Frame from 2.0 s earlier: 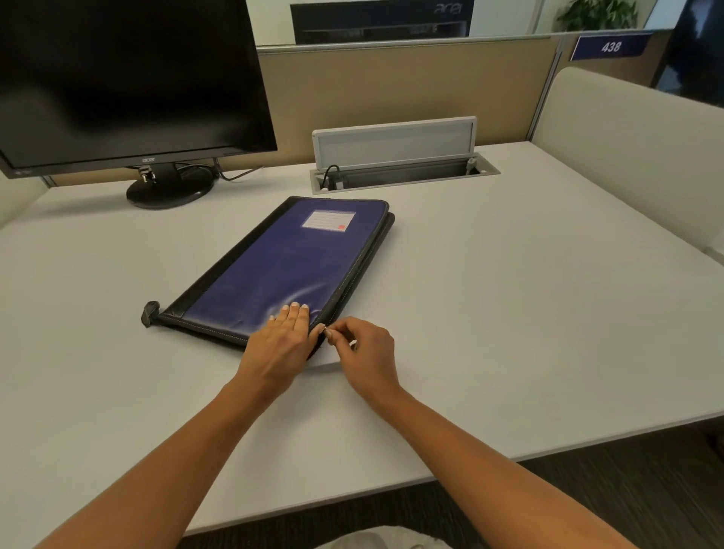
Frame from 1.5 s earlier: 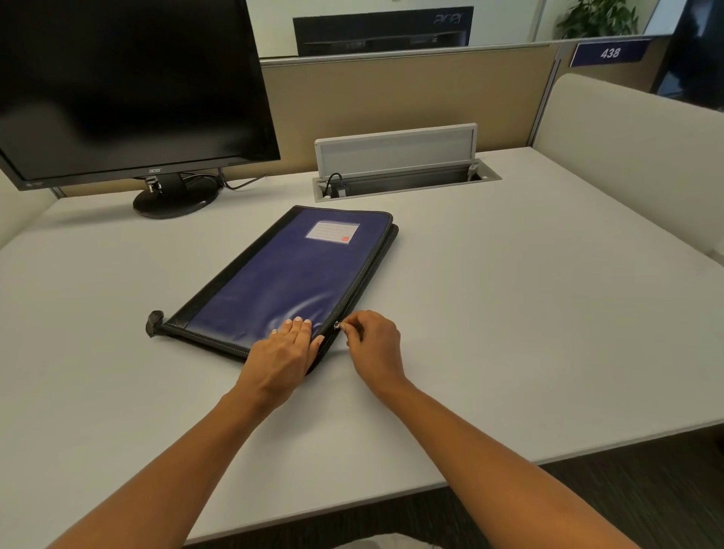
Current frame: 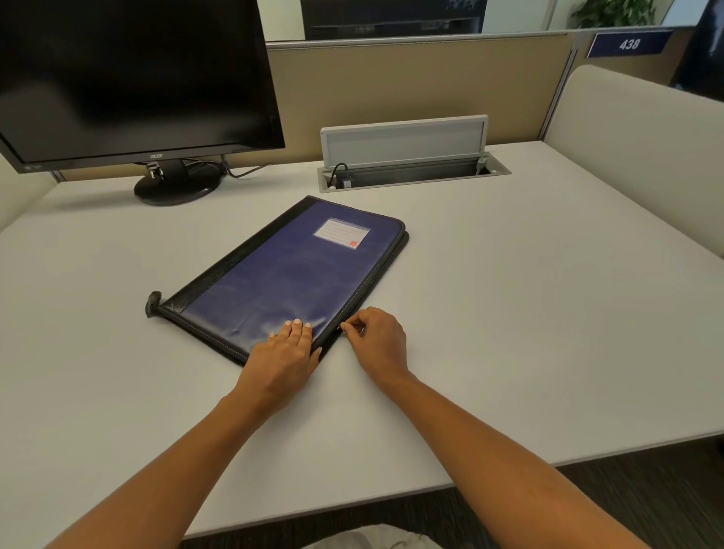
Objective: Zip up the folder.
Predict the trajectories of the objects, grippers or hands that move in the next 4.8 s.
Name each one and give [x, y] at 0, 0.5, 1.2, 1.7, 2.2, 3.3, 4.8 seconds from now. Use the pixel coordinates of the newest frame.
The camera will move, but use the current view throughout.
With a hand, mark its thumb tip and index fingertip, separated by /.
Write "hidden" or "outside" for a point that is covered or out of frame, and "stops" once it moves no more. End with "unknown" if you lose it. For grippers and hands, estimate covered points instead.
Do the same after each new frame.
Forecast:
left hand: [320, 344]/[309, 313] [322, 344]/[307, 313] [319, 346]/[306, 316] [319, 346]/[306, 316] [317, 346]/[307, 315] [315, 340]/[300, 312] [304, 342]/[296, 312]
right hand: [344, 320]/[348, 326] [326, 349]/[326, 350] [339, 334]/[342, 340] [340, 337]/[343, 342] [344, 326]/[349, 333] [335, 330]/[339, 336] [331, 334]/[335, 338]

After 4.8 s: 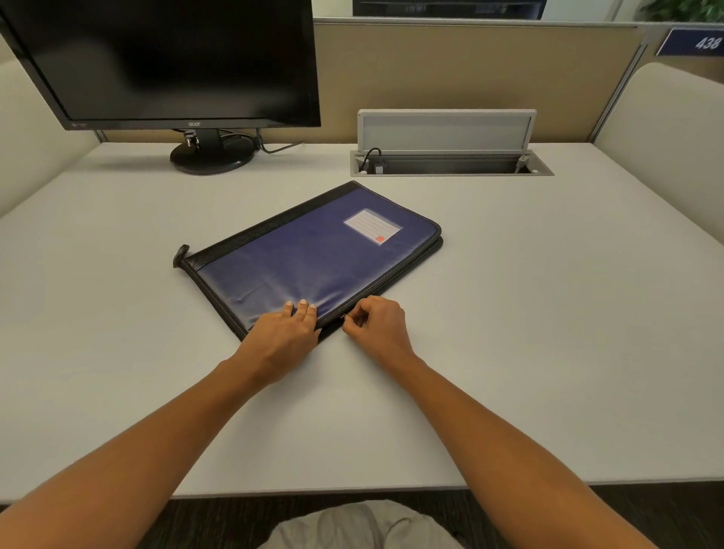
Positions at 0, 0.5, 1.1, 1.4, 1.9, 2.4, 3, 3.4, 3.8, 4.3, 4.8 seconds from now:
blue zip folder with black trim: [312, 258] [311, 257] [308, 228] [306, 222] [307, 215] [308, 210] [314, 215] [314, 218] [307, 227] [287, 257] [275, 259]
left hand: [320, 325]/[315, 294] [322, 323]/[316, 293] [301, 259]/[295, 259] [297, 247]/[289, 259] [291, 229]/[292, 237] [291, 226]/[284, 236] [276, 224]/[276, 231] [268, 236]/[270, 237] [282, 249]/[278, 243] [355, 266]/[350, 239] [337, 271]/[339, 244]
right hand: [347, 320]/[352, 324] [348, 318]/[351, 324] [324, 270]/[327, 277] [293, 274]/[305, 281] [330, 238]/[335, 243] [295, 241]/[306, 250] [393, 197]/[396, 200] [397, 196]/[400, 197] [386, 216]/[388, 219] [365, 271]/[368, 276] [416, 267]/[418, 273]

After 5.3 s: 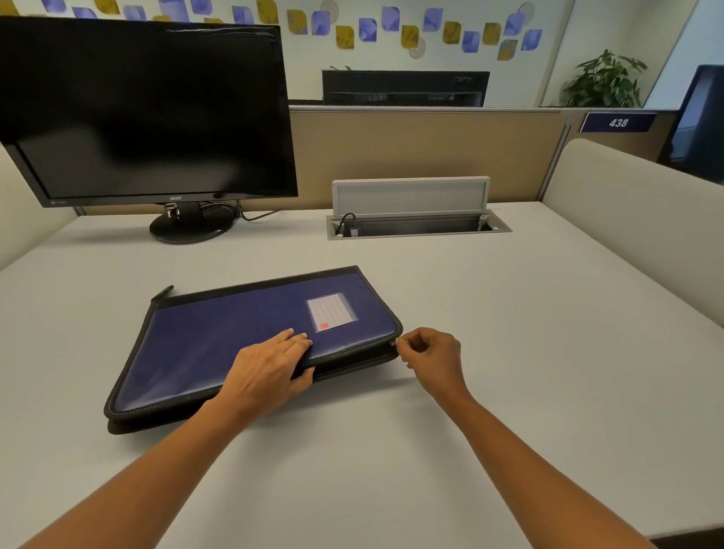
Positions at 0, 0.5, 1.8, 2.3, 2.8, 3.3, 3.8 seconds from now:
blue zip folder with black trim: [251, 340] [227, 340] [220, 318] [217, 319] [207, 318] [198, 307] [192, 316]
left hand: [297, 393]/[298, 360] [363, 340]/[356, 308] [301, 338]/[291, 305] [308, 317]/[288, 305] [277, 320]/[264, 310] [254, 324]/[243, 302] [265, 304]/[251, 304]
right hand: [398, 341]/[397, 346] [378, 342]/[376, 345] [342, 298]/[337, 298] [322, 313]/[319, 307] [319, 290]/[318, 290] [301, 281]/[301, 280] [288, 302]/[283, 299]

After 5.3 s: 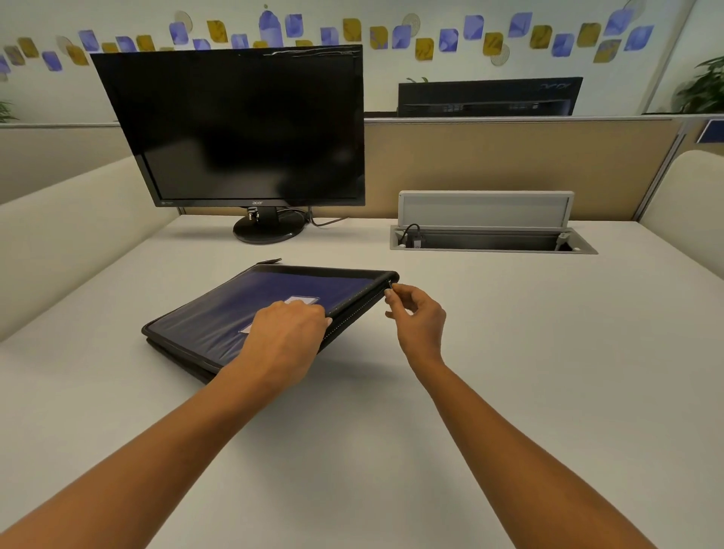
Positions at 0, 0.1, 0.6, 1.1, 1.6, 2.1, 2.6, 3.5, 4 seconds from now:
blue zip folder with black trim: [262, 314] [263, 313] [287, 308] [298, 306] [388, 324] [401, 357] [392, 344] [384, 336] [384, 336]
left hand: [329, 308]/[315, 313] [327, 311]/[317, 314] [376, 310]/[379, 294] [411, 294]/[398, 295] [336, 314]/[329, 300] [352, 320]/[334, 309] [339, 320]/[318, 330] [355, 321]/[331, 298] [363, 330]/[341, 304]
right hand: [390, 291]/[393, 284] [389, 303]/[395, 289] [317, 383]/[347, 332] [351, 351]/[371, 317] [504, 324]/[493, 321] [507, 295]/[500, 307] [437, 308]/[453, 307] [422, 317]/[442, 303] [419, 323]/[442, 306]

